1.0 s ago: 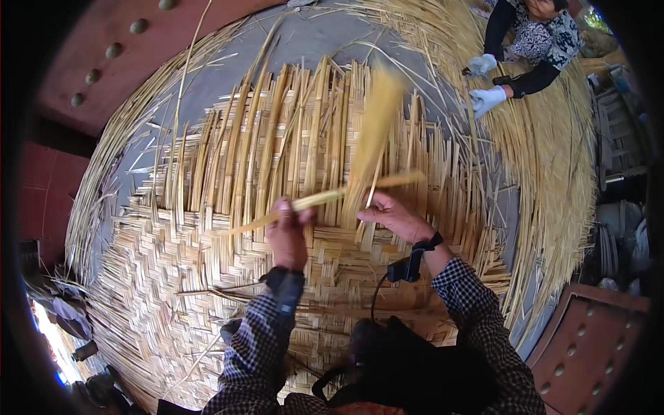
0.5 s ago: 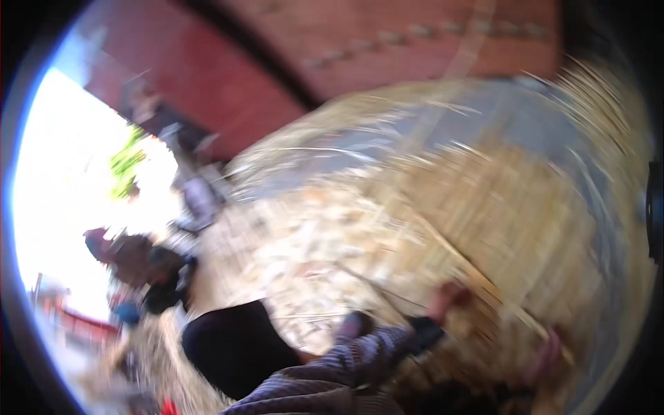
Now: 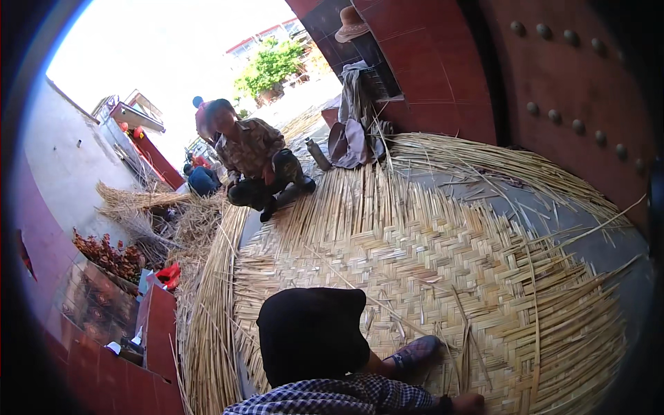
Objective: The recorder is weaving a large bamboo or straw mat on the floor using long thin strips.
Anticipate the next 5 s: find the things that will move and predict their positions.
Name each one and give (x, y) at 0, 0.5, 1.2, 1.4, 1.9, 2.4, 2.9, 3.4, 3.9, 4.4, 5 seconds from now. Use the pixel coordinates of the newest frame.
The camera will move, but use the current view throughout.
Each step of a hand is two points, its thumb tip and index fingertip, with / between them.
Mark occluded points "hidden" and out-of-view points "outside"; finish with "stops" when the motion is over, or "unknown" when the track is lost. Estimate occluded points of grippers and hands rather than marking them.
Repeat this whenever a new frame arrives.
long flat bamboo strip: hidden hidden (546, 403) (546, 403) (546, 403) (546, 403) outside (517, 392) stops
left hand: (484, 414)/(482, 413) outside (546, 410)/(541, 414) (546, 407)/(539, 414) (551, 412)/outside outside outside outside outside outside outside

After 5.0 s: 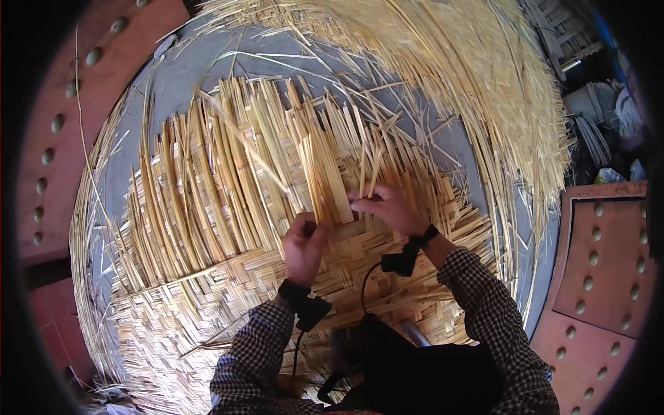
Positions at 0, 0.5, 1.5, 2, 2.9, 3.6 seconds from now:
short bamboo piece: hidden hidden hidden hidden (415, 159) (341, 240)
left hand: (335, 230)/(331, 225) (330, 248)/(335, 217) (380, 210)/(380, 200) (363, 235)/(369, 229) (410, 214)/(420, 208) (362, 255)/(361, 237)
right hand: (360, 202)/(358, 196) (384, 215)/(383, 208) (396, 200)/(397, 185) (404, 153)/(400, 159) (419, 210)/(423, 202) (373, 269)/(374, 264)

